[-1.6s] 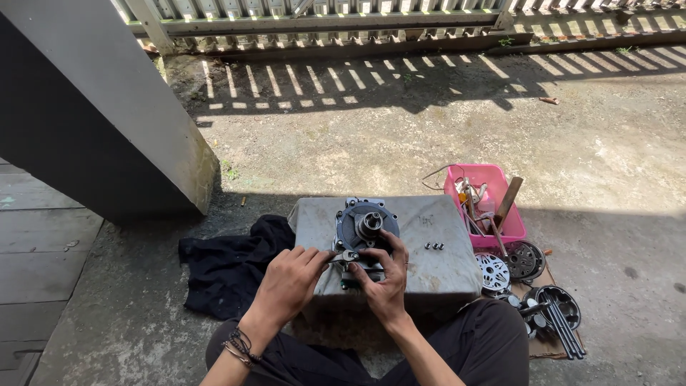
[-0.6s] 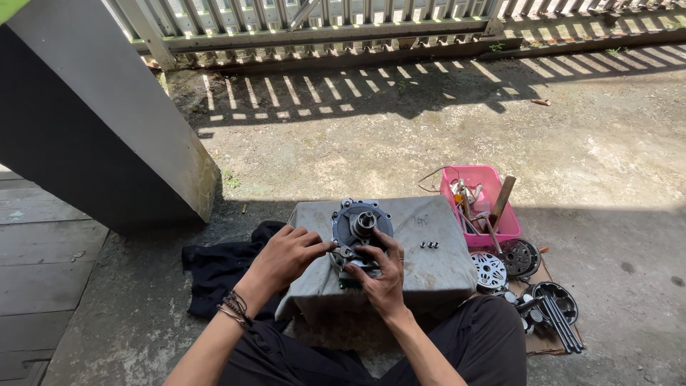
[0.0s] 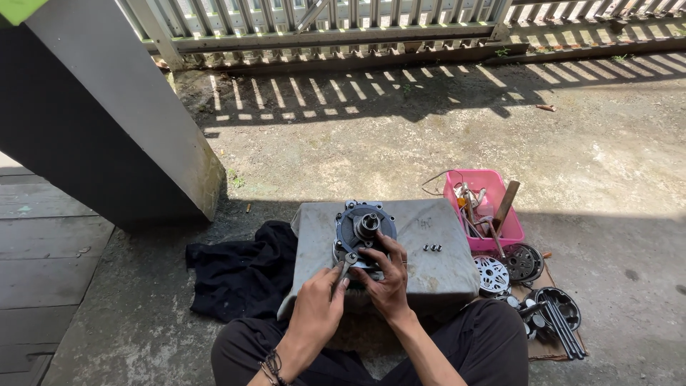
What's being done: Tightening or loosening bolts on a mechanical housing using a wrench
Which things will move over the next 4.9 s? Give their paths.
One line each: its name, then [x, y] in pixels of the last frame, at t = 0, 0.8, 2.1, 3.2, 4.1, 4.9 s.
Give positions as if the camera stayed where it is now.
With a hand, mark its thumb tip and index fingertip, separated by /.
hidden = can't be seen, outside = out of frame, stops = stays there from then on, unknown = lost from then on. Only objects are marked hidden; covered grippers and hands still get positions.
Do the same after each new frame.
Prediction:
metal open-end wrench: [346, 266] [343, 256] [337, 252] [345, 259] [342, 250] [343, 262]
left hand: [343, 283]/[346, 266] [332, 267]/[336, 253] [313, 262]/[329, 244] [335, 274]/[337, 260] [328, 245]/[324, 248] [334, 278]/[335, 264]
right hand: [351, 269]/[360, 251] [355, 276]/[386, 230] stops

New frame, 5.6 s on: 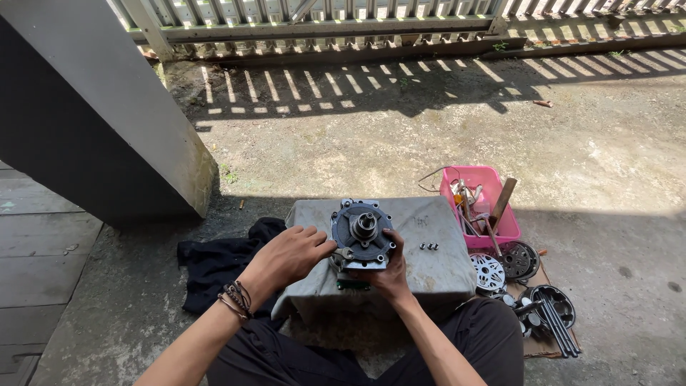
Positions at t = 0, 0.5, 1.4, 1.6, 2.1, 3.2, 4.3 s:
metal open-end wrench: [341, 252] [341, 258] [339, 254] [342, 255] [336, 263] [343, 266] [341, 254]
left hand: [320, 245]/[320, 248] [330, 266]/[326, 261] [315, 254]/[325, 244] [319, 248]/[322, 251] [333, 275]/[330, 271] [337, 281]/[337, 279] [323, 246]/[321, 251]

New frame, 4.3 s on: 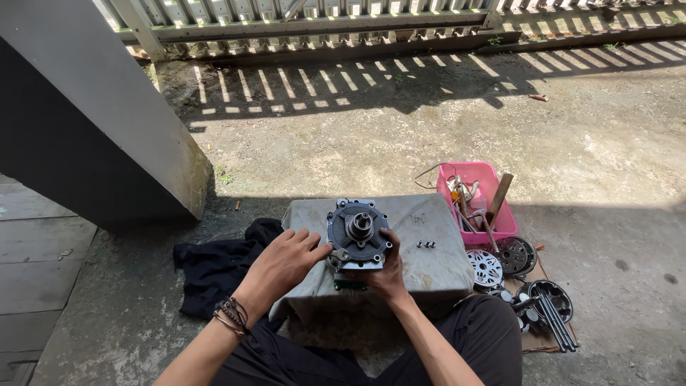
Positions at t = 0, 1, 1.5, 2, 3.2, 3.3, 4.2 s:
left hand: [318, 246]/[316, 251] [309, 258]/[318, 248] [327, 249]/[312, 249] [333, 279]/[332, 280] [316, 244]/[318, 247] [317, 247]/[317, 252] [322, 247]/[311, 251]

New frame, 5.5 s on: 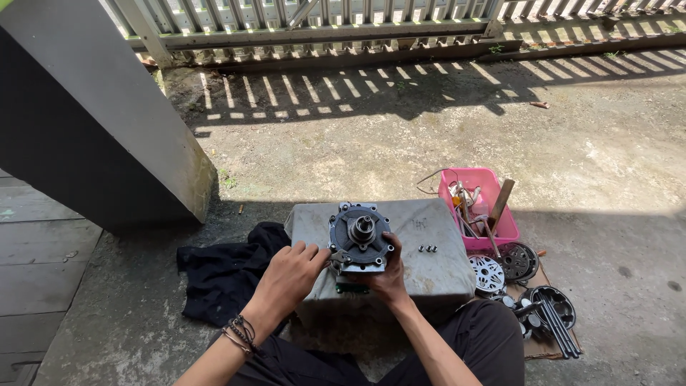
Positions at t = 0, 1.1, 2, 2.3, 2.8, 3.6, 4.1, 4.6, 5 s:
left hand: [319, 262]/[321, 255] [325, 270]/[324, 258] [328, 250]/[317, 250] [327, 250]/[317, 251] [323, 256]/[320, 256] [312, 257]/[317, 250] [324, 257]/[319, 261] [335, 281]/[329, 280] [311, 267]/[317, 259]

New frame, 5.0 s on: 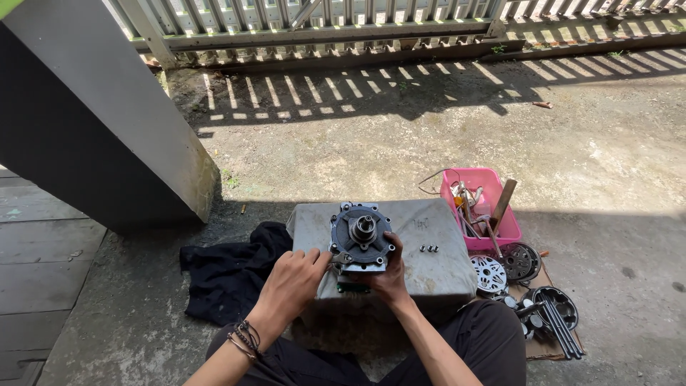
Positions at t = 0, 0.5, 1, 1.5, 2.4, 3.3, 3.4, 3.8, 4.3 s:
metal open-end wrench: [337, 258] [340, 262] [334, 263] [336, 257] [331, 261] [313, 267] [312, 269] [312, 260] [311, 259]
small silver bolt: [348, 259] [348, 259] [348, 259] [348, 259] [348, 259] [348, 259] [348, 259] [386, 242] [426, 256]
left hand: [315, 266]/[320, 258] [333, 270]/[327, 267] [330, 274]/[325, 273] [319, 258]/[318, 257] [329, 270]/[325, 281] [312, 277]/[311, 274] [313, 279]/[310, 277] [312, 270]/[313, 270] [311, 266]/[311, 267]
right hand: [353, 272]/[387, 234] [353, 273]/[386, 234] [353, 274]/[386, 233] [349, 275]/[384, 233] [352, 276]/[386, 234] [341, 274]/[358, 244] [334, 268]/[347, 250] [377, 246]/[383, 241] [426, 260]/[432, 253]

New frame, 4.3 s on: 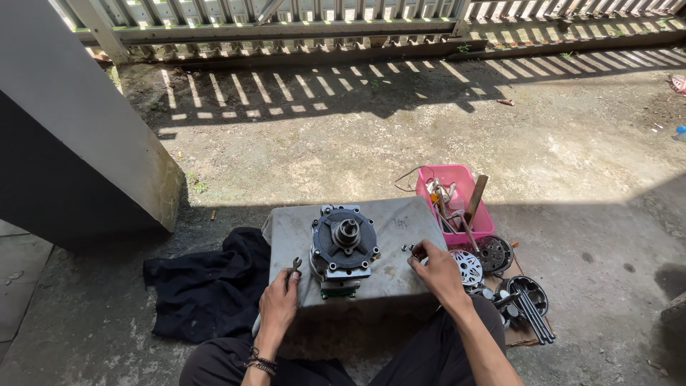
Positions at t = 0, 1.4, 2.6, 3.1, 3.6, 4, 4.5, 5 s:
metal open-end wrench: [295, 267] [296, 258] [310, 253] [308, 261] [310, 252] [311, 249] [311, 261] [308, 252]
left hand: [295, 275]/[295, 276] [292, 260]/[290, 258] [305, 253]/[296, 255] [302, 277]/[297, 262] [301, 249]/[293, 249] [298, 243]/[288, 247] [309, 272]/[306, 285] [301, 253]/[291, 250]
right hand: [412, 261]/[417, 254] [329, 275]/[355, 217] stops

